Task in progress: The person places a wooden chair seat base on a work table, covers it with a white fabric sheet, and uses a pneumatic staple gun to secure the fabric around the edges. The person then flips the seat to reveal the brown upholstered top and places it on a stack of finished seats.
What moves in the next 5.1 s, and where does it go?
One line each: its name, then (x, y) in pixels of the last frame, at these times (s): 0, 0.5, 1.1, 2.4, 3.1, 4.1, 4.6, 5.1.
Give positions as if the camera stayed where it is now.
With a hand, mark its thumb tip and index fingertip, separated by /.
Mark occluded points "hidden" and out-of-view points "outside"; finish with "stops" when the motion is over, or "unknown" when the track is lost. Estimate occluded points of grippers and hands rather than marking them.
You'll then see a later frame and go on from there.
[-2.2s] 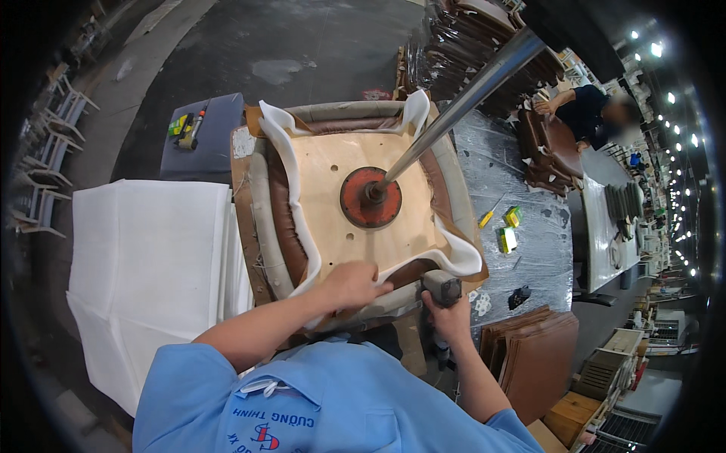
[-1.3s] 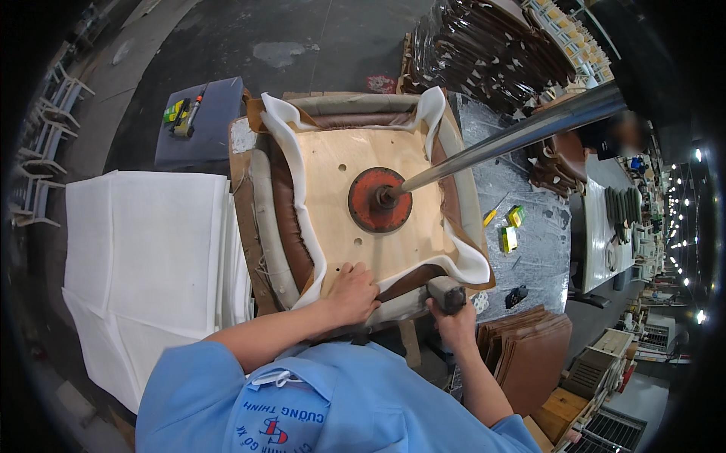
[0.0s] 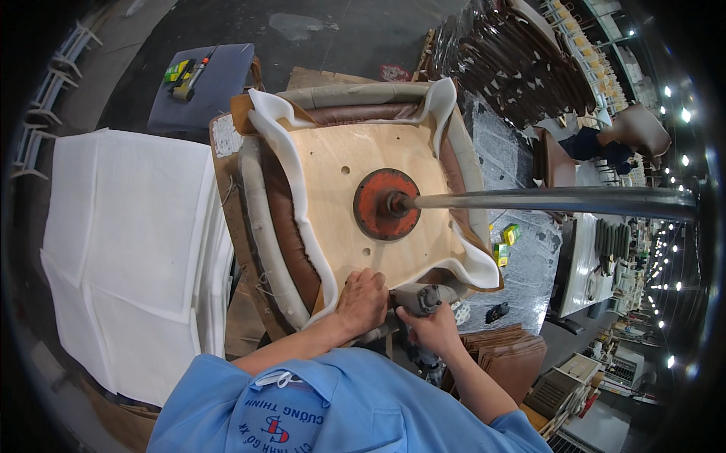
pneumatic staple gun: (421, 305) (462, 315) (457, 286) (451, 285) (440, 290) (433, 296) stops
left hand: (383, 301)/(381, 299) (414, 286)/(407, 273) (421, 277)/(418, 271) (412, 282)/(407, 277) (407, 284)/(404, 281) (398, 284)/(397, 281) (399, 283)/(398, 279) (387, 274)/(389, 273)
right hand: (398, 311)/(404, 308) (441, 316)/(445, 306) (437, 293)/(442, 289) (432, 292)/(435, 283) (424, 301)/(427, 288) (415, 299)/(421, 281) (415, 308)/(417, 298) (412, 303)/(415, 294)

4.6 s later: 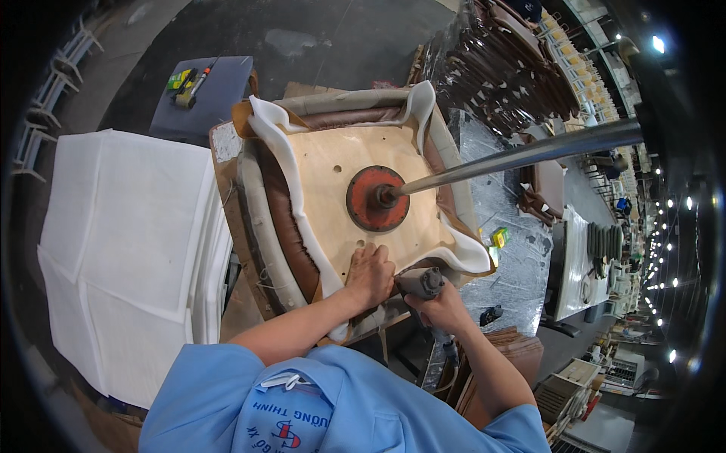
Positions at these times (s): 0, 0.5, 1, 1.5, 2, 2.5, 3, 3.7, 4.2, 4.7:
brown upholstered chair seat with wooden base: (363, 203) (363, 203) (361, 205) (370, 201) (358, 209) (357, 206) (375, 215) (362, 209) (362, 204) (367, 205)
pneumatic staple gun: (423, 288) (420, 285) (411, 291) (456, 327) (476, 290) (477, 286) (476, 295) stops
padded seat mold with yellow center: (259, 222) (259, 222) (259, 225) (377, 233) (386, 228) (391, 221) (413, 259) (372, 248) (393, 249) (398, 265)
left hand: (390, 277)/(389, 274) (379, 267)/(380, 266) (336, 282)/(341, 277) (399, 330)/(405, 303) (352, 312)/(354, 288) (339, 302)/(342, 276) (403, 327)/(413, 305) (294, 260)/(292, 232) stops
right hand: (407, 298)/(408, 289) (404, 293)/(407, 286) (394, 300)/(403, 284) (444, 324)/(453, 325) (475, 295)/(488, 285) (475, 289)/(491, 278) (447, 294)/(443, 292) (441, 291)/(437, 280) (445, 286)/(440, 276) (447, 289)/(447, 283)

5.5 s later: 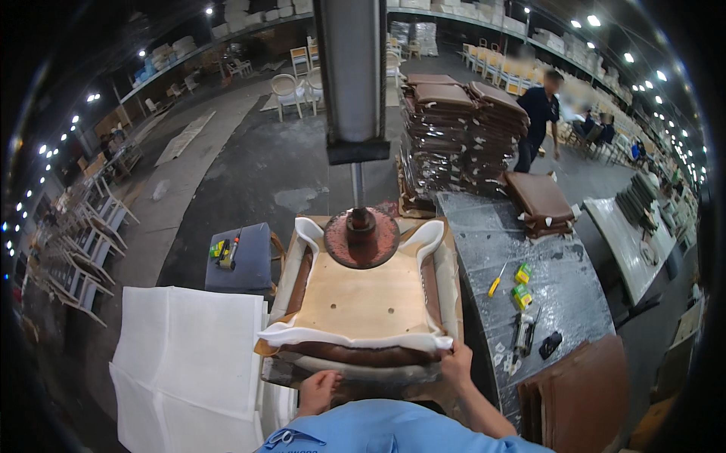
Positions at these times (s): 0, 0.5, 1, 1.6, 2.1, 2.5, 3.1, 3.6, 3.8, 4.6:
brown upholstered chair seat with wooden base: (363, 297) (410, 268) (445, 298) (439, 328) (445, 336) (447, 331) (464, 320) (491, 316) (496, 320) (518, 296)
left hand: (329, 372)/(333, 371) (404, 354)/(400, 315) (439, 251)/(442, 252) (419, 315)/(395, 295) (388, 330)/(383, 322) (442, 310)/(432, 288) (469, 285)/(455, 273) (487, 274)/(475, 269) (490, 273)/(477, 274) (464, 268)/(462, 269)
right hand: (438, 344)/(440, 338) (535, 240)/(533, 232) (581, 294)/(553, 282) (517, 325)/(517, 318) (495, 380)/(486, 375) (504, 370)/(489, 369) (523, 347)/(509, 348) (545, 340)/(538, 339) (561, 342)/(550, 340) (567, 290)/(567, 292)

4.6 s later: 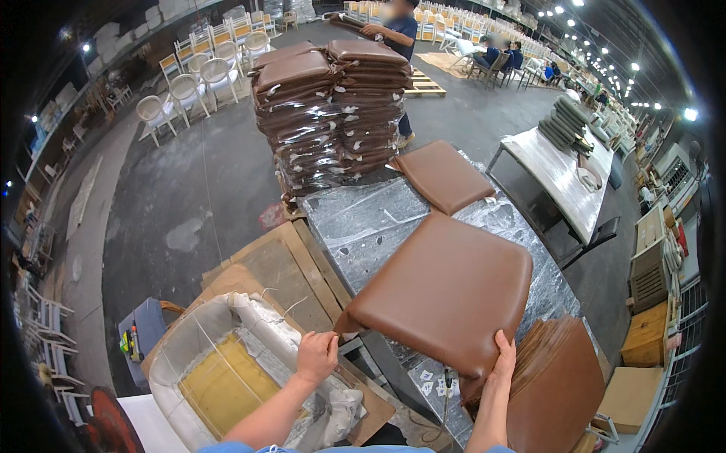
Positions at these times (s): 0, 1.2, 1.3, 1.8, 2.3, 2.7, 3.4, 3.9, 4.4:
brown upholstered chair seat with wooden base: (445, 292) (472, 129) (449, 160) (470, 183) stops
padded seat mold with yellow center: (233, 383) (233, 383) (233, 383) (233, 383) (240, 391) (242, 384) (234, 384) (246, 383) (262, 378)
brown leather sheet: (556, 387) (556, 387) (556, 387) (556, 387) (556, 387) (556, 387) (554, 394) (567, 397) (602, 400)
left hand: (338, 337)/(337, 335) (338, 350)/(338, 347) (337, 349)/(337, 346) (345, 374)/(344, 364) outside/(334, 433) outside/(276, 451) outside/(276, 449) outside/(279, 449) outside/(286, 451)
right hand: (500, 330)/(503, 318) (458, 157)/(477, 144) (435, 187)/(454, 170) (406, 396)/(419, 384) outside/(425, 450) (476, 448)/(479, 445) (512, 403)/(518, 392) (543, 400)/(544, 399) (601, 404)/(599, 397)

